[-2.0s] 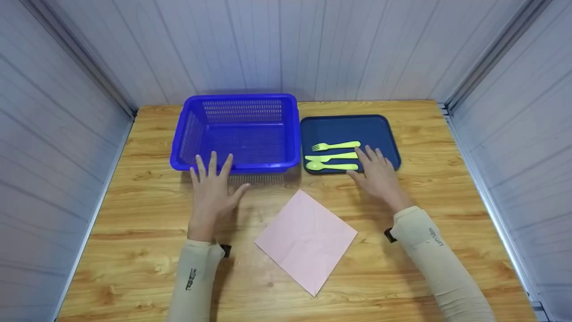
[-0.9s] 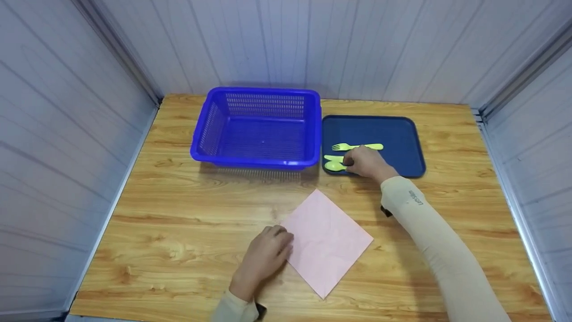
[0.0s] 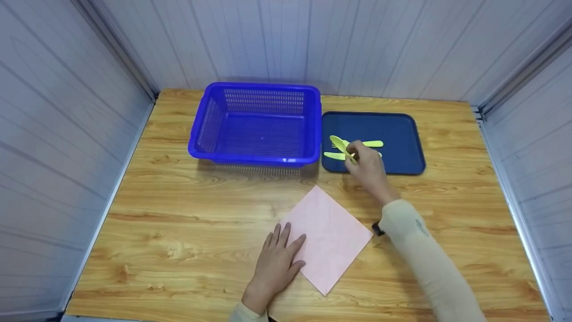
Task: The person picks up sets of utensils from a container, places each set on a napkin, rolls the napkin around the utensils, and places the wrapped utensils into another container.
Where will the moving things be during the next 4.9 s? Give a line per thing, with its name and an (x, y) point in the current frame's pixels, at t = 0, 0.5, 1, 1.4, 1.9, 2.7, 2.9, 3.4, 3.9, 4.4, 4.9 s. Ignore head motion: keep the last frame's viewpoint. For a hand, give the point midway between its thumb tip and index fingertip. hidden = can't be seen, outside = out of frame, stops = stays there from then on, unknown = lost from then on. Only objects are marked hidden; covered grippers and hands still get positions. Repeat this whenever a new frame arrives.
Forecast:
yellow plastic spoon: (349, 155) (318, 203) (306, 201) stops
yellow plastic knife: (341, 157) (341, 157) (341, 157) (341, 157) (341, 157) (341, 157) (341, 157) (355, 158) (354, 156) (351, 152) (350, 158)
right hand: (343, 155) (312, 192) (302, 190) (302, 188) (301, 193) (339, 158) (349, 150) (350, 157) (350, 155) (347, 153) (342, 159)

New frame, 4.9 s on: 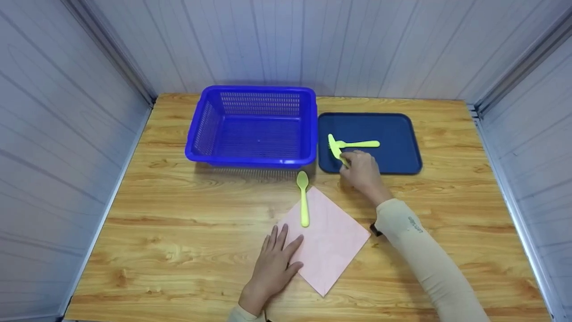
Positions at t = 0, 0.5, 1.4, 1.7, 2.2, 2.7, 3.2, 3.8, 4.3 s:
yellow plastic knife: (342, 158) (330, 181) (318, 198) stops
right hand: (339, 159) (324, 178) (313, 196) (311, 195) (310, 197) (310, 194) (321, 181) (338, 160) (347, 145)

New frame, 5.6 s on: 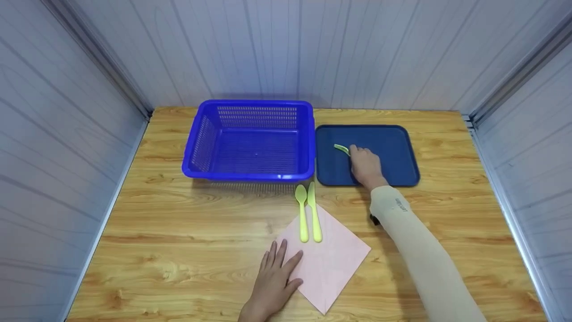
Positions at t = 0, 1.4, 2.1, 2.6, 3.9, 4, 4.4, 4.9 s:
yellow plastic fork: (349, 152) (352, 174) (335, 209) (329, 216) (327, 217) (327, 218) (331, 229) (336, 232)
right hand: (351, 154) (346, 169) (326, 203) (321, 210) (318, 207) (320, 206) (325, 223) (324, 285)

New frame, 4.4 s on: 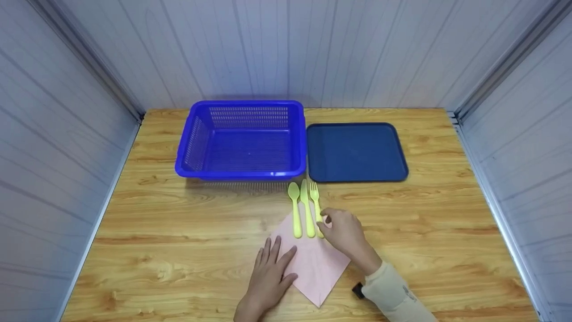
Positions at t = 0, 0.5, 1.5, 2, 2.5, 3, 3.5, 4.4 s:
yellow plastic fork: (317, 209) (312, 191) stops
pink paper napkin: (313, 250) (313, 250) (312, 249) (310, 247) (308, 228) (306, 224) stops
left hand: (294, 259) (294, 259) (292, 255) (287, 252) (292, 249) (304, 244) (305, 241) (309, 243)
right hand: (317, 219) (318, 278) (315, 277) (313, 240) (308, 210) (308, 201) (307, 200) (334, 215)

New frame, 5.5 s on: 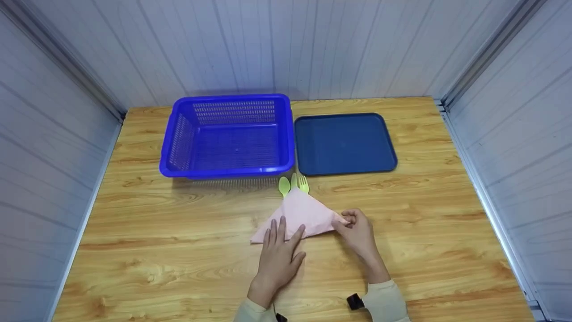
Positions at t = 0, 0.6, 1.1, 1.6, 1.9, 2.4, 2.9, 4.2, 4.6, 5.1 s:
pink paper napkin: (299, 216) (298, 215) (295, 214) (290, 214) (289, 216) (287, 216) stops
right hand: (335, 218) (318, 218) (313, 219) (299, 220) (293, 226) (289, 230) (284, 236) (283, 224) stops

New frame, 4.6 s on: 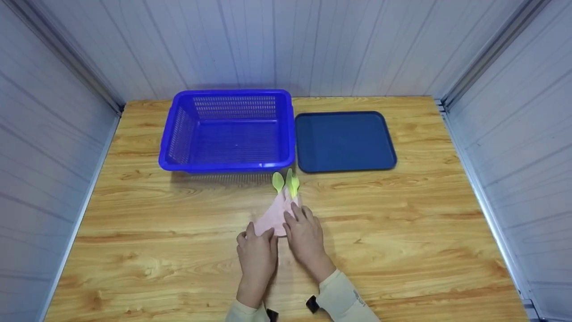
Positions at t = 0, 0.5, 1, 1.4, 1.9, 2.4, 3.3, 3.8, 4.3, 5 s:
yellow plastic spoon: (279, 186) (279, 186) (281, 186) (282, 186) (286, 185) (285, 185) (284, 184) (282, 187) (286, 187) (280, 158)
yellow plastic knife: (289, 179) (289, 179) (293, 179) (293, 179) (297, 180) (297, 180) (292, 179) (292, 180) (293, 181) (289, 152)
yellow plastic fork: (295, 186) (295, 186) (301, 186) (300, 185) (305, 185) (304, 184) (299, 184) (298, 184) (298, 183) (295, 157)
pink paper napkin: (280, 214) (282, 214) (289, 210) (290, 209) (293, 210) (293, 211) (291, 210) (293, 211) (292, 214) (286, 195)
left hand: (270, 230) (266, 227) (286, 222) (292, 224) (294, 220) (287, 215) (287, 215) (287, 218) (287, 218) (277, 201)
right hand: (282, 217) (283, 217) (290, 217) (293, 218) (301, 219) (302, 221) (294, 219) (296, 215) (294, 216) (289, 198)

